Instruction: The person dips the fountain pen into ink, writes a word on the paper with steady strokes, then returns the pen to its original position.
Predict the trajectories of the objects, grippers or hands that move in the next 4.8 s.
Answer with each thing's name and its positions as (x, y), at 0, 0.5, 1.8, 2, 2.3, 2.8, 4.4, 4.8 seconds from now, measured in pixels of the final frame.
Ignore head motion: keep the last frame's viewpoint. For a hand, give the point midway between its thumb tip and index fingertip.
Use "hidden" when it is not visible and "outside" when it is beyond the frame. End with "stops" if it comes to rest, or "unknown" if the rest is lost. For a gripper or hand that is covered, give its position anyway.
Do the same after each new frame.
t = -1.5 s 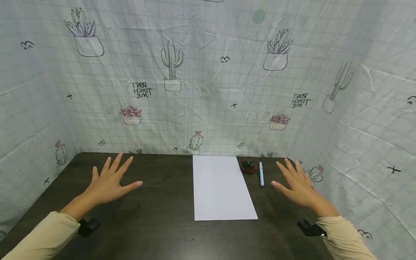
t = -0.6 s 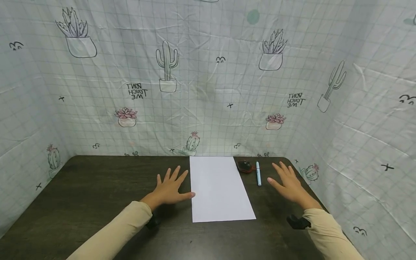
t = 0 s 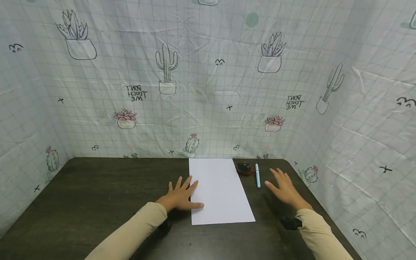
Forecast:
light blue fountain pen: (257, 176) (257, 176) (256, 175) (256, 175) (257, 175) (263, 171) (268, 172) (270, 171)
right hand: (274, 175) (272, 176) (262, 174) (262, 174) (263, 174) (266, 168) stops

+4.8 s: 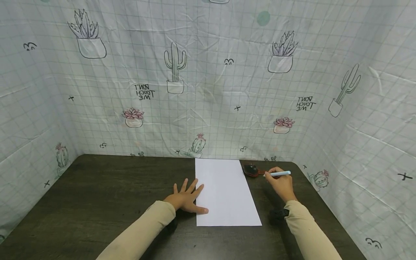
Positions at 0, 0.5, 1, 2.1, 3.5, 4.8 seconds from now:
light blue fountain pen: (278, 174) (273, 174) (263, 169) (263, 168) (262, 168) (257, 168)
right hand: (273, 173) (268, 171) (262, 169) (263, 170) (261, 170) (253, 168)

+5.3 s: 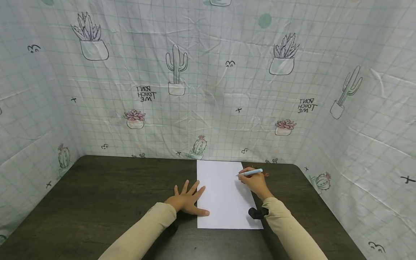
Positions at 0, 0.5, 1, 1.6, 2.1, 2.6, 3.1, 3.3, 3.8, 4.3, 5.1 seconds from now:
light blue fountain pen: (250, 173) (240, 174) (239, 175) (234, 175) (231, 175) (232, 174) (232, 172) (233, 172) (237, 173) (243, 174) (246, 174)
right hand: (245, 174) (236, 177) (235, 177) (230, 178) (229, 178) (229, 177) (230, 176) (230, 175) (235, 176) (239, 178) (242, 177)

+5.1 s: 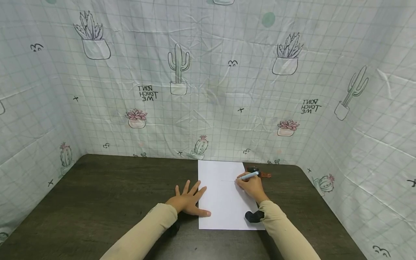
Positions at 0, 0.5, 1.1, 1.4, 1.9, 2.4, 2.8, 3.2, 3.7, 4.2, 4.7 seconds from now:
light blue fountain pen: (248, 176) (242, 173) (241, 175) (241, 176) (241, 176) (241, 176) (241, 178) (241, 179) (240, 182) (237, 184) (244, 172)
right hand: (244, 178) (239, 176) (238, 177) (238, 177) (238, 178) (239, 178) (239, 180) (239, 182) (237, 185) (235, 186) (240, 174)

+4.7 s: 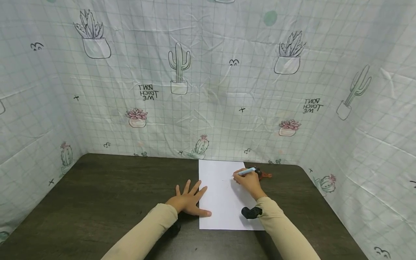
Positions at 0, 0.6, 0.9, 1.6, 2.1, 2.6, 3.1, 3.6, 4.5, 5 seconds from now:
light blue fountain pen: (244, 172) (240, 173) (240, 173) (239, 173) (239, 171) (237, 171) (243, 171) (243, 176) (244, 178) (247, 180)
right hand: (241, 174) (239, 176) (239, 177) (239, 176) (238, 175) (236, 173) (240, 173) (241, 180) (242, 181) (247, 185)

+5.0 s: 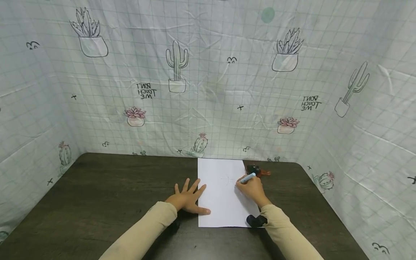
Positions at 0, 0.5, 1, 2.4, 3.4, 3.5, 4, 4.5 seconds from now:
light blue fountain pen: (246, 178) (251, 182) (249, 181) (268, 173) (272, 180) (272, 180) (269, 180) hidden
right hand: (246, 183) (249, 186) (249, 186) (273, 163) (278, 173) (278, 175) (275, 175) unknown

